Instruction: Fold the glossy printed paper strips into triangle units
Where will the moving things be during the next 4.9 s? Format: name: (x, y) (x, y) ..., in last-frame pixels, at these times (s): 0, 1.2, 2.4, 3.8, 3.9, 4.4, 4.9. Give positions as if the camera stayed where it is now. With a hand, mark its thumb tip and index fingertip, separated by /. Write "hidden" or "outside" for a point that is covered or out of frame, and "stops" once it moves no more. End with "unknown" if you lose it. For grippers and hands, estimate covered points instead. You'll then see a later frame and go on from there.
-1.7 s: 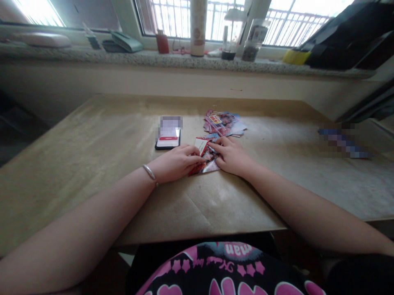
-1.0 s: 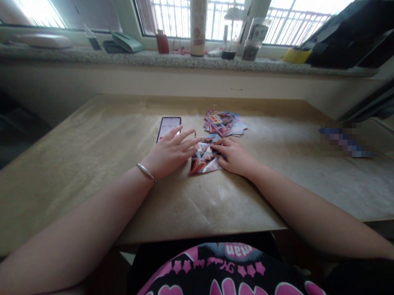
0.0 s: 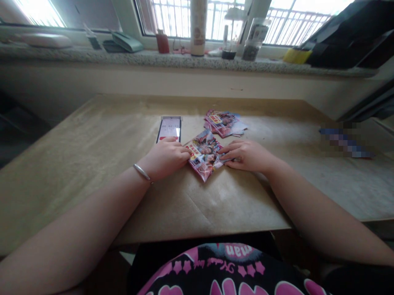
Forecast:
left hand: (189, 157)/(187, 162) (193, 152)/(188, 143) (181, 154)/(182, 154) (195, 166)/(200, 166) (194, 166)/(196, 167) (195, 173)/(196, 166) (202, 171)/(196, 171)
right hand: (226, 163)/(219, 163) (214, 154)/(220, 148) (230, 155)/(222, 144) (222, 162)/(214, 160) (220, 162)/(214, 162) (217, 162)/(212, 167) (219, 165)/(213, 167)

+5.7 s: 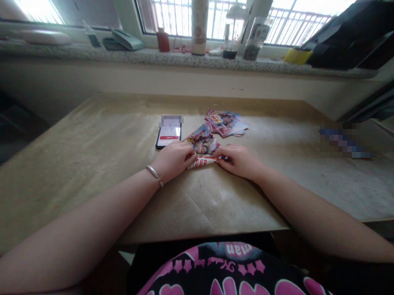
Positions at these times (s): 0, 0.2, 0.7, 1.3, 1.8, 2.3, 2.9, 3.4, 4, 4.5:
left hand: (196, 156)/(191, 159) (196, 153)/(190, 158) (195, 152)/(188, 156) (195, 167)/(195, 158) (196, 165)/(201, 159) (196, 165)/(202, 158) (195, 164)/(199, 159) (195, 164)/(198, 160) (198, 164)/(205, 159) (202, 165)/(206, 159)
right hand: (219, 161)/(213, 160) (218, 160)/(210, 159) (215, 160)/(208, 159) (215, 160)/(205, 158) (218, 160)/(209, 158) (221, 160)/(212, 159) (217, 159)/(208, 158) (218, 159)/(212, 159) stops

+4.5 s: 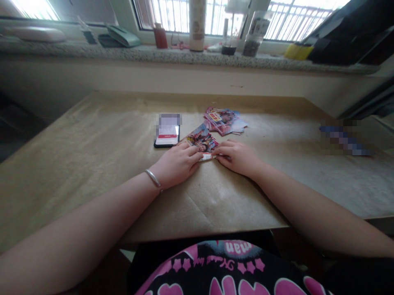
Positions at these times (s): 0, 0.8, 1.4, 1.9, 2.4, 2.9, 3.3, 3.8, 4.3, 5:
left hand: (201, 164)/(205, 157) (203, 167)/(210, 157) (203, 168)/(212, 158) stops
right hand: (217, 157)/(211, 157) (222, 155)/(218, 159) (222, 155)/(218, 159) (221, 159)/(213, 161) (225, 159)/(216, 160) (232, 157)/(223, 159) (236, 157)/(226, 157) (241, 155)/(231, 157) (234, 157)/(224, 157) (225, 162)/(214, 161)

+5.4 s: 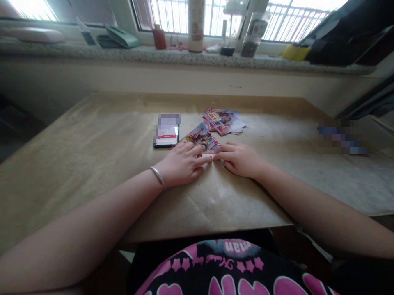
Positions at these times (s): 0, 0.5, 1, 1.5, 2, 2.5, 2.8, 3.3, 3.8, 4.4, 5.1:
left hand: (204, 168)/(212, 159) (200, 168)/(207, 161) (197, 167)/(203, 165) (192, 166)/(199, 168) (184, 166)/(193, 170) (179, 166)/(188, 172) (177, 164)/(185, 173) (175, 165)/(185, 170) (181, 167)/(193, 170) (179, 164)/(188, 171) (185, 160)/(194, 158)
right hand: (223, 160)/(213, 161) (224, 160)/(213, 161) (223, 160)/(214, 161) (223, 160)/(214, 161) (224, 160)/(214, 162) (224, 160)/(215, 161) (225, 160)/(215, 162) (222, 161)/(213, 160) (218, 162)/(206, 161) (232, 159)/(222, 161) (238, 149)/(233, 153)

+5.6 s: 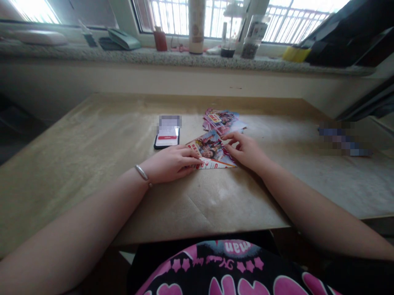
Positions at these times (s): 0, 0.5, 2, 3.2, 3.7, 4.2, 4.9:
glossy printed paper square: (211, 152) (217, 152) (211, 150) (220, 151) (221, 150) (220, 150) (217, 149)
left hand: (196, 168)/(205, 165) (197, 168)/(205, 162) (196, 171)/(204, 158) (197, 172)/(206, 158) (199, 175)/(208, 161) stops
right hand: (226, 147)/(222, 141) (228, 144)/(224, 140) (220, 161)/(221, 164) (224, 154)/(225, 156) (226, 151)/(228, 153) (226, 150)/(229, 152) (211, 155)/(214, 157)

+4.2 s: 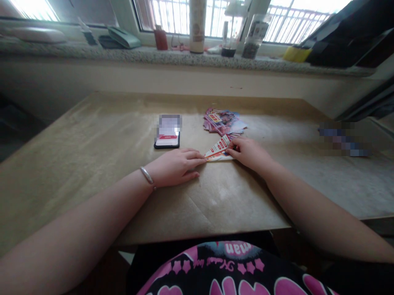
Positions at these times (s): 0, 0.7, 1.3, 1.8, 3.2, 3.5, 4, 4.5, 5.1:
left hand: (199, 174)/(208, 162) (199, 174)/(208, 162) (199, 170)/(206, 164) (200, 168)/(205, 164) (197, 166)/(204, 165) (193, 165)/(202, 166) (187, 164)/(200, 167) (191, 163)/(200, 163) (194, 166)/(200, 164)
right hand: (227, 150)/(230, 152) (212, 155)/(214, 157) (211, 156)/(214, 156) (211, 156)/(214, 155) (211, 156)/(215, 156) (211, 155)/(214, 156) (211, 156)/(213, 156) (211, 155)/(212, 157) (209, 156)/(209, 156)

